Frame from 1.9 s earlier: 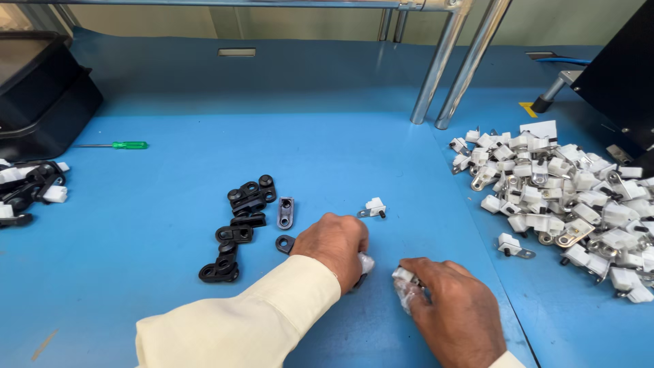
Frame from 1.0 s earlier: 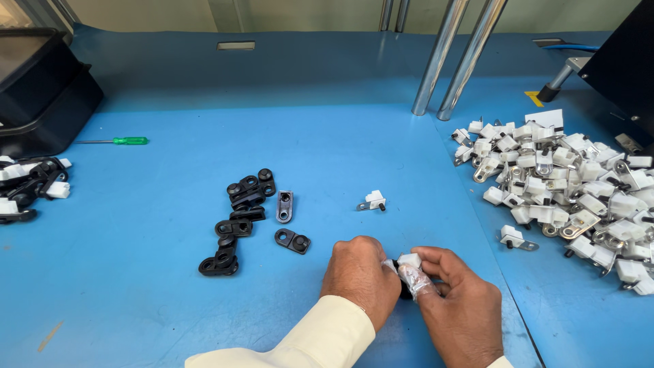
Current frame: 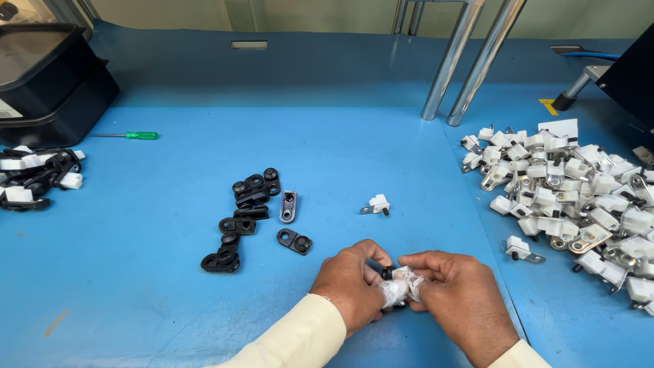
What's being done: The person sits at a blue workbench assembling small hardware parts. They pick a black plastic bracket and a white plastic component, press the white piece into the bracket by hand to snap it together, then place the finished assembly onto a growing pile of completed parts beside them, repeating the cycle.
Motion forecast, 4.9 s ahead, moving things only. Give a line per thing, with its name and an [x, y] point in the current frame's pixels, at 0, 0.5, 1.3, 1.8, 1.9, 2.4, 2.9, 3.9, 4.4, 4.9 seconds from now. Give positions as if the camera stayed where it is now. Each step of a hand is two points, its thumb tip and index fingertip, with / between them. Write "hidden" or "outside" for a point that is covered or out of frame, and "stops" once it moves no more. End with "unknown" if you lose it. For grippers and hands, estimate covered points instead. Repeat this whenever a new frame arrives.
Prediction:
black plastic bracket: [386, 278] [392, 284] [384, 280] [373, 264] [378, 260] [388, 261] [388, 265] [390, 254] stops
white plastic component with metal tab: [402, 276] [401, 276] [391, 270] [378, 256] [384, 252] [395, 257] [396, 259] [384, 249] [396, 253] [388, 252]
left hand: [393, 294]/[387, 272] [381, 301]/[380, 293] [383, 297]/[380, 287] [370, 282]/[375, 247] [380, 274]/[379, 241] [384, 284]/[392, 244] [404, 278]/[394, 252] [386, 265]/[377, 236] [381, 282]/[387, 240] [387, 269]/[383, 240]
right hand: [414, 281]/[402, 262] [412, 276]/[402, 267] [395, 263]/[394, 259] [403, 252]/[399, 256] [401, 262]/[400, 271] [408, 260]/[400, 264] [412, 261]/[404, 265] [419, 257]/[406, 267] [424, 283]/[408, 266] [408, 266]/[397, 270]

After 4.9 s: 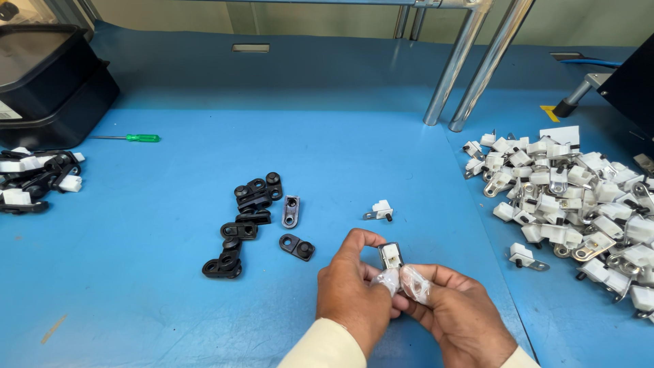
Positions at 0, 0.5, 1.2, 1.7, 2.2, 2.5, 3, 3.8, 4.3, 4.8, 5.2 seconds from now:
black plastic bracket: [393, 261] [392, 258] [393, 255] [403, 260] [404, 254] [410, 253] [406, 249] [408, 260] [392, 254] [315, 228] hidden
white plastic component with metal tab: [390, 258] [388, 255] [385, 251] [401, 266] [400, 260] [404, 256] [401, 252] [409, 260] [396, 258] [315, 230] hidden
left hand: [389, 275]/[385, 246] [387, 277]/[379, 249] [396, 261]/[375, 244] [393, 263]/[399, 249] [399, 269]/[397, 246] [401, 250]/[392, 248] [397, 244]/[395, 246] [386, 236]/[405, 268] [397, 273]/[381, 243] [305, 258]/[307, 221] [82, 182]/[78, 162]
right hand: [409, 272]/[398, 275] [413, 279]/[400, 271] [423, 268]/[400, 267] [426, 256]/[417, 265] [433, 247]/[419, 262] [442, 245]/[421, 261] [431, 254]/[413, 262] [435, 257]/[422, 254] [423, 267]/[410, 251] [390, 262]/[382, 248] [381, 281]/[370, 267]

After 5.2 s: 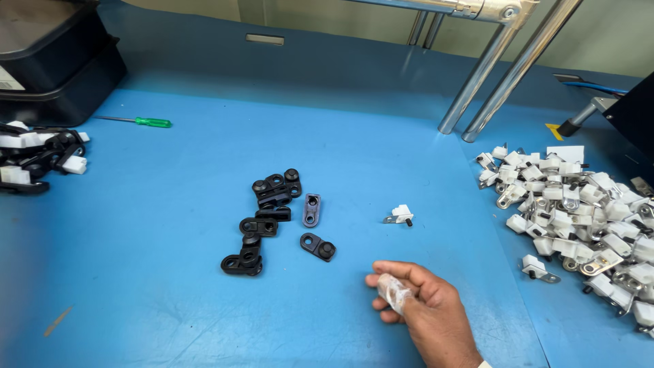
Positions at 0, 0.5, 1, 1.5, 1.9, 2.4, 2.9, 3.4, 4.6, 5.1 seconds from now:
black plastic bracket: [312, 210] [312, 210] [324, 214] [387, 279] [388, 280] [394, 286] [403, 288] [429, 303] stops
white plastic component with metal tab: [401, 215] [401, 214] [402, 221] [409, 236] [421, 240] [448, 263] [453, 265] [439, 286] [422, 281] [429, 284]
left hand: [82, 165]/[77, 143] [233, 178]/[244, 166] [314, 212]/[312, 201] [373, 264]/[371, 260] [368, 269]/[371, 265] [383, 273]/[375, 270] [390, 273]/[386, 272] [409, 281]/[402, 287] [404, 296]/[395, 277] [406, 301]/[402, 280]
right hand: [388, 285]/[376, 270] [402, 212]/[418, 201] [408, 234]/[406, 209] [395, 248]/[403, 228] [409, 251]/[411, 230] [457, 282]/[446, 243] [462, 280]/[463, 245] [438, 295]/[449, 275] [429, 287]/[416, 263] [441, 307]/[432, 272]

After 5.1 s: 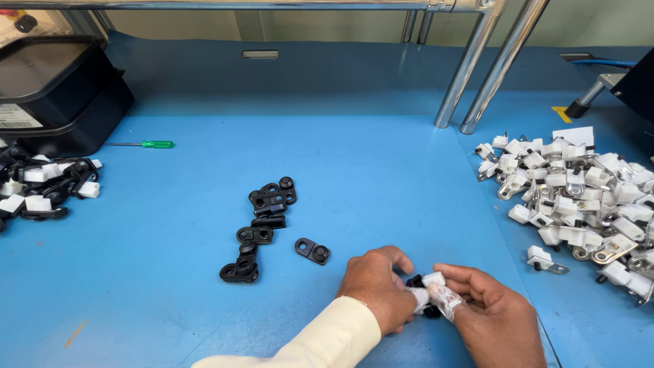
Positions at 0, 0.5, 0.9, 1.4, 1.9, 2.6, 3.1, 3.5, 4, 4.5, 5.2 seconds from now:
black plastic bracket: [424, 297] [420, 309] [418, 312] [417, 315] [409, 298] [407, 288] [403, 291] [404, 291] [409, 296] [402, 286] [392, 267]
white plastic component with metal tab: [433, 282] [429, 288] [426, 288] [419, 299] [417, 288] [416, 282] [413, 281] [411, 285] [413, 289] [410, 285] [402, 264]
left hand: [412, 301]/[407, 279] [406, 297]/[398, 289] [402, 301]/[393, 306] [401, 292]/[397, 290] [401, 293]/[407, 275] [396, 295]/[389, 291] [391, 284]/[392, 286] [384, 289]/[384, 310] [388, 293]/[397, 279] [400, 306]/[390, 294] [396, 282]/[395, 256]
right hand: [453, 305]/[441, 269] [439, 306]/[436, 274] [438, 311]/[435, 271] [441, 318]/[421, 285] [423, 297]/[426, 276] [428, 287]/[416, 272] [429, 282]/[415, 266] [422, 294]/[418, 272] [425, 290]/[412, 270] [422, 273]/[414, 283] [426, 263]/[422, 260]

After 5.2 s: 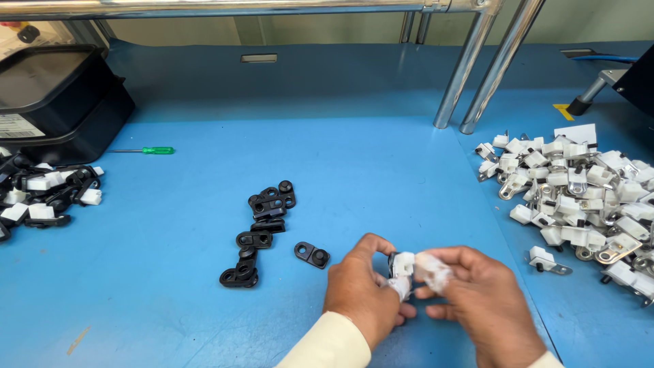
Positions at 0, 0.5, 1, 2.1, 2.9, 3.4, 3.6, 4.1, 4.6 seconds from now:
black plastic bracket: [393, 269] [416, 271] [410, 276] [397, 267] [407, 267] [429, 272] [419, 271] [433, 268] [421, 264]
white plastic component with metal tab: [404, 266] [421, 264] [416, 274] [404, 262] [413, 262] [425, 272] [420, 276] [429, 270] [422, 269]
left hand: [398, 284]/[396, 258] [415, 290]/[417, 253] [403, 300]/[410, 264] [399, 285]/[397, 254] [417, 281]/[400, 253] [416, 272]/[418, 268] [407, 285]/[417, 261] [418, 268]/[415, 264] [409, 280]/[411, 261]
right hand: [428, 265]/[423, 262] [446, 269]/[431, 281] [443, 292]/[430, 284] [423, 279]/[411, 279] [435, 272]/[421, 280] [464, 259]/[438, 273] [448, 271]/[436, 280] [468, 266]/[441, 270] [447, 273]/[438, 271]

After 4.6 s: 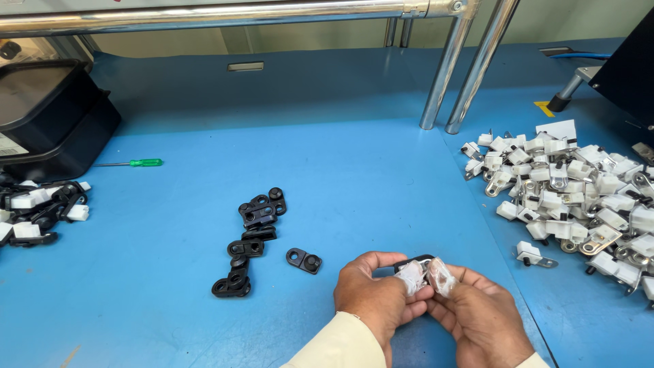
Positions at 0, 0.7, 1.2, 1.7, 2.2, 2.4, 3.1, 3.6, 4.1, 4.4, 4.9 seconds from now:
black plastic bracket: [414, 264] [417, 266] [417, 263] [416, 270] [412, 265] [404, 257] [153, 215] [118, 221] [80, 227] stops
white plastic component with metal tab: [415, 269] [417, 271] [414, 269] [422, 272] [417, 265] [404, 260] [144, 217] [112, 217] [76, 216] stops
black plastic bracket: [304, 261] [304, 261] [304, 261] [304, 261] [304, 261] [304, 261] [304, 261] [309, 257] [377, 274] [386, 280] [388, 287]
white plastic component with metal tab: [530, 254] [530, 254] [530, 254] [530, 254] [530, 254] [530, 254] [530, 254] [530, 254] [534, 252] [540, 255] [553, 276]
left hand: [402, 280]/[403, 261] [403, 289]/[407, 267] [399, 281]/[409, 277] [428, 293]/[416, 263] [415, 294]/[413, 261] [401, 270]/[398, 251] [139, 224]/[147, 204] [135, 216]/[134, 196] [378, 277]/[377, 273] [387, 280]/[376, 284] [380, 283]/[379, 280]
right hand: [440, 272]/[431, 270] [440, 279]/[431, 276] [433, 275]/[422, 280] [441, 261]/[429, 258] [446, 263]/[431, 260] [440, 250]/[423, 256] [389, 272]/[381, 266] [320, 279]/[325, 249] [529, 258]/[524, 238] [530, 262]/[545, 236] [557, 305]/[556, 265]

